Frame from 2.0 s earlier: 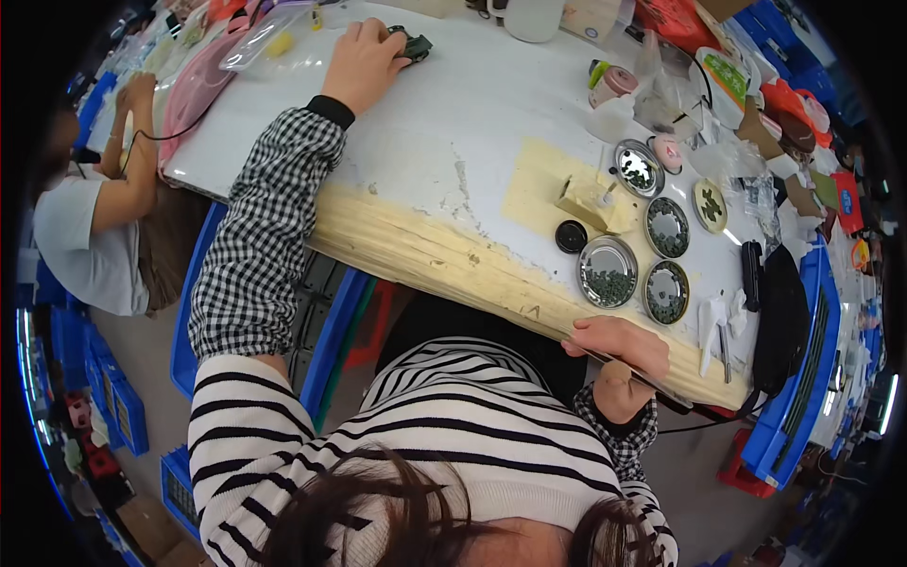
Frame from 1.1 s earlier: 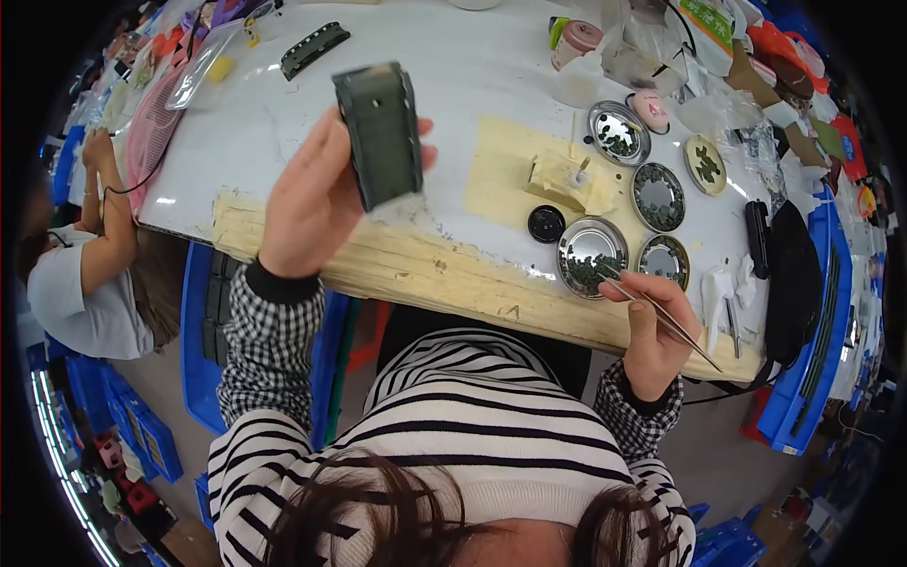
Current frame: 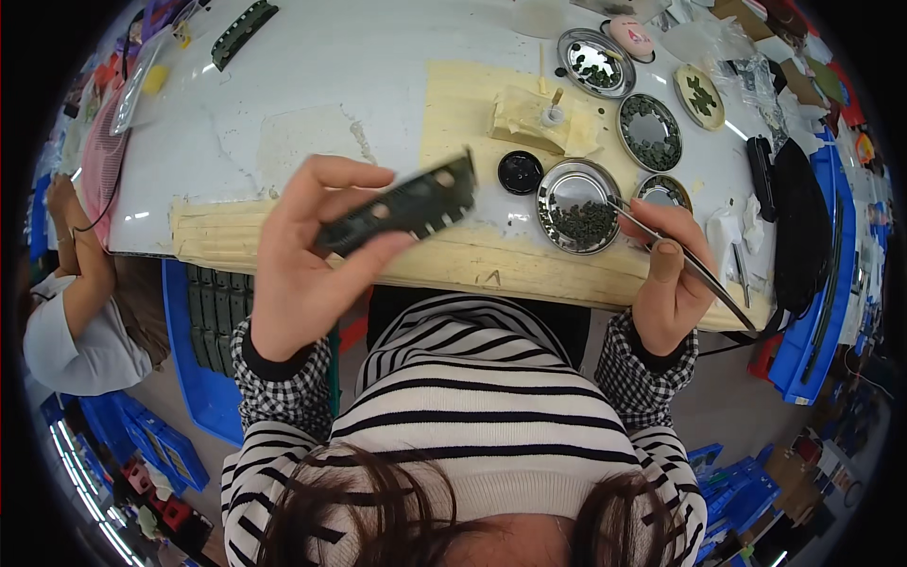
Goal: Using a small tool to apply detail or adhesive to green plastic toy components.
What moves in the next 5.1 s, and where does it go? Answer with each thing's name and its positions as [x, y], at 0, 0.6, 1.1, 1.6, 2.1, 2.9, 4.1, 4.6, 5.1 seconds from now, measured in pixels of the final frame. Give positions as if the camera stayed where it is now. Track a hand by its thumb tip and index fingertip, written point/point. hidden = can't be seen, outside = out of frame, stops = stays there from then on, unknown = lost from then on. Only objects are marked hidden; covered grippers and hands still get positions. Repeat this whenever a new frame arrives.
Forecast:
green toy tank chassis: [398, 208] [313, 174] [430, 216] [495, 267] [489, 266] [488, 264] [417, 225] [412, 210] [419, 213]
metal tweezers: [685, 261] [657, 236] [655, 236] [614, 281] [614, 269] [609, 261] [620, 199] [626, 278] [601, 272]
left hand: [398, 242]/[387, 169] [286, 167]/[320, 102] [421, 185]/[439, 142] [481, 209]/[509, 243] [474, 203]/[493, 250] [474, 197]/[495, 246] [428, 222]/[446, 164] [403, 196]/[418, 157] [411, 194]/[427, 164]
right hand: [651, 232]/[636, 205] [610, 211]/[600, 202] [611, 212]/[600, 203] [532, 274]/[529, 240] [545, 258]/[526, 233] [539, 248]/[519, 227] [573, 174]/[552, 169] [583, 245]/[544, 233] [538, 247]/[512, 232]

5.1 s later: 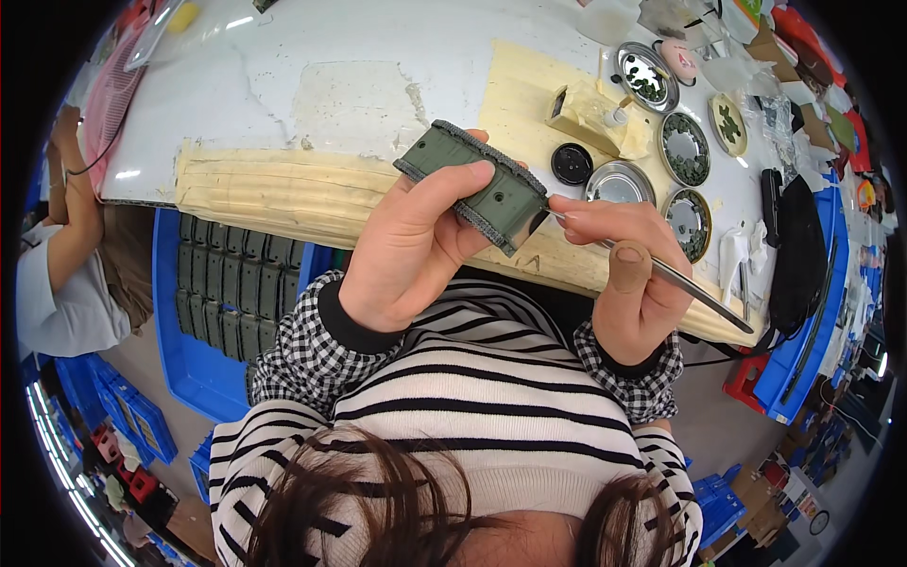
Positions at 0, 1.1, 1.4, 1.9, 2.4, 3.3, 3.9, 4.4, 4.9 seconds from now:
green toy tank chassis: [472, 186] [472, 187] [479, 192] [486, 192] [484, 193] [485, 201] [488, 194] [520, 216] [560, 240]
metal tweezers: [658, 266] [640, 281] [629, 314] [633, 319] [635, 320] [635, 327] [694, 248] [691, 245] [649, 335]
left hand: [473, 164]/[483, 139] [474, 170]/[484, 140] [473, 172]/[495, 136] [483, 174]/[500, 142] [481, 175]/[498, 144] [481, 181]/[505, 149] [499, 188]/[501, 141] [512, 190]/[532, 189] [568, 205]/[567, 243]
right hand: [604, 235]/[576, 218] [579, 252]/[568, 226] [562, 306]/[572, 244] [561, 309]/[570, 249] [563, 302]/[567, 251] [564, 309]/[567, 261] [660, 216]/[650, 208] [655, 214]/[647, 207] [574, 311]/[592, 250]

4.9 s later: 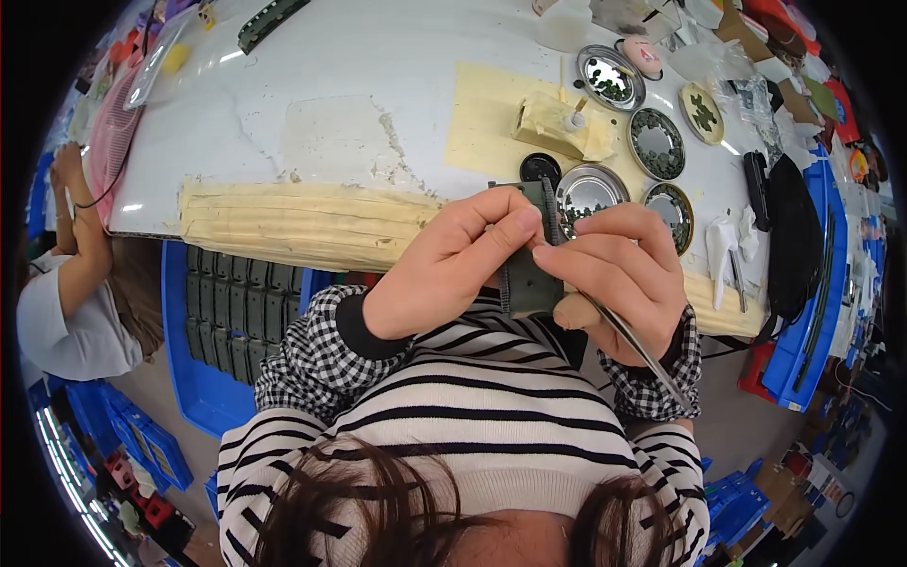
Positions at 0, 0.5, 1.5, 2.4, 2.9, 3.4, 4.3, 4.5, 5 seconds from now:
green toy tank chassis: [527, 247] [524, 245] [523, 239] [525, 240] [481, 204] [454, 185] [467, 183] stops
metal tweezers: [621, 329] [636, 272] [629, 263] [628, 258] [654, 214] [635, 203] [609, 273] [608, 273] [590, 315]
left hand: [530, 212]/[537, 249] [513, 200]/[539, 229] [511, 198]/[535, 223] [509, 194]/[531, 225] [469, 190]/[488, 147] [445, 178]/[449, 120] [446, 170]/[453, 120] [447, 172]/[453, 125] [448, 177]/[452, 117]
right hand: [545, 313]/[554, 252] [591, 257]/[565, 226] [585, 246]/[557, 223] [587, 242]/[554, 219] [615, 184]/[588, 180] [587, 177]/[572, 175] [546, 253]/[526, 232] [544, 253]/[527, 233] [519, 295]/[517, 251]

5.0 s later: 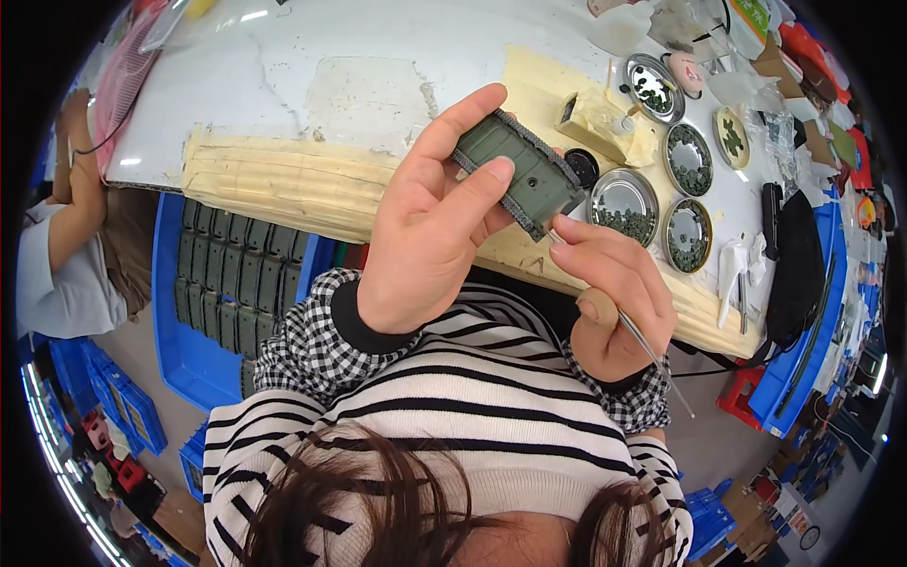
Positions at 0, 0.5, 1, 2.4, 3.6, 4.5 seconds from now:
green toy tank chassis: [519, 172] [525, 173] [495, 97] hidden [538, 139] [545, 152]
metal tweezers: [624, 318] [629, 324] [685, 305] [637, 329] [634, 320] [670, 308]
left hand: [500, 156]/[505, 95] [509, 155]/[515, 93] [424, 48]/[476, 60] unknown
right hand: [552, 288]/[560, 243] [555, 307]/[569, 251] [694, 314]/[629, 242] [559, 300]/[590, 236] [560, 291]/[583, 233] [602, 283]/[627, 224]

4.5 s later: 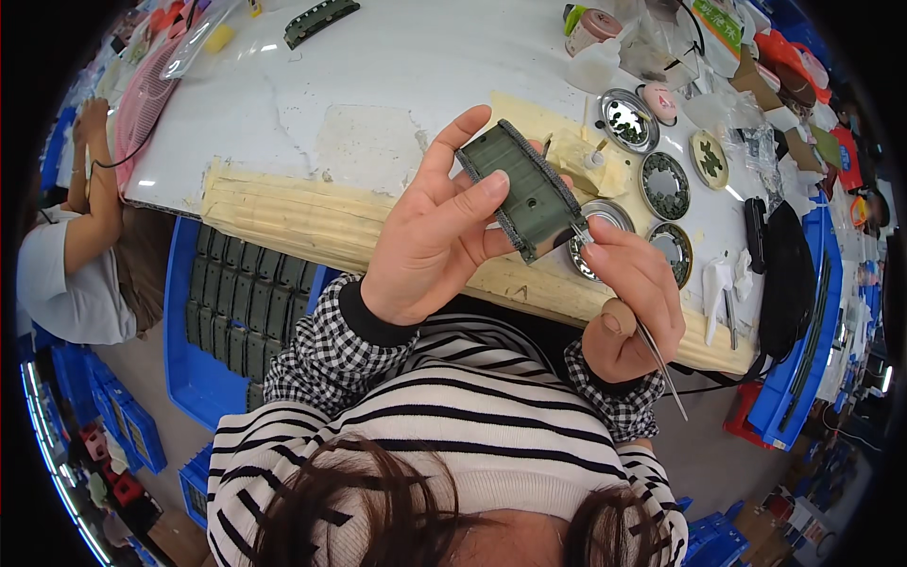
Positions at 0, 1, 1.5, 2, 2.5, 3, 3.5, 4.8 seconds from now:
green toy tank chassis: [520, 190] [517, 196] [514, 173] [492, 132] [513, 149] [459, 260] [433, 179] [516, 261]
metal tweezers: [635, 319] [625, 320] [689, 297] [672, 294] [657, 296] [712, 224] [665, 173] [639, 274]
left hand: [497, 170]/[492, 109] [493, 175]/[495, 122] [453, 126]/[492, 115] [431, 98]/[496, 117] [451, 111]/[510, 132] [428, 248]/[437, 181] [386, 204]/[412, 181] [507, 297]/[518, 197]
right hand: [572, 301]/[590, 247] [572, 318]/[575, 255] [684, 310]/[645, 228] [672, 302]/[647, 221] [631, 284]/[629, 226] [706, 215]/[701, 207] [667, 180]/[673, 178] [581, 236]/[581, 215]

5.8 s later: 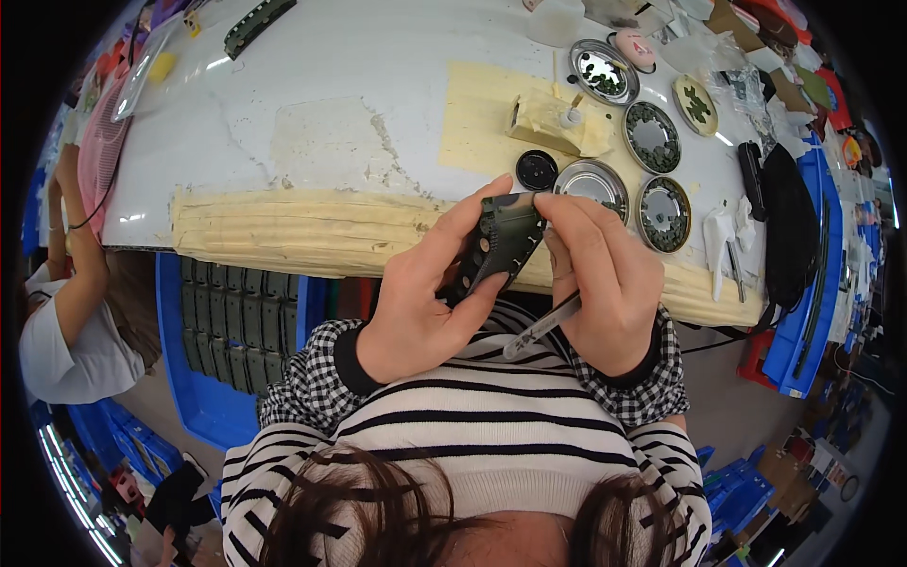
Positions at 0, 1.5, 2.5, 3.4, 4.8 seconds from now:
green toy tank chassis: [497, 249] [492, 252] [492, 247] [483, 239] [478, 248]
metal tweezers: [551, 319] [559, 347] [565, 288] [612, 134] [678, 180]
thin glue applicator with taped handle: [577, 101] [577, 101] [577, 101] [580, 100] [617, 104]
left hand: [492, 282]/[491, 184] [494, 238]/[508, 252] [485, 268]/[505, 171] [475, 216]/[491, 168] [474, 229]/[501, 174]
right hand: [556, 246]/[548, 198] [523, 280]/[524, 251] [538, 217]/[537, 188] [601, 127]/[594, 101] [630, 112]/[635, 97]

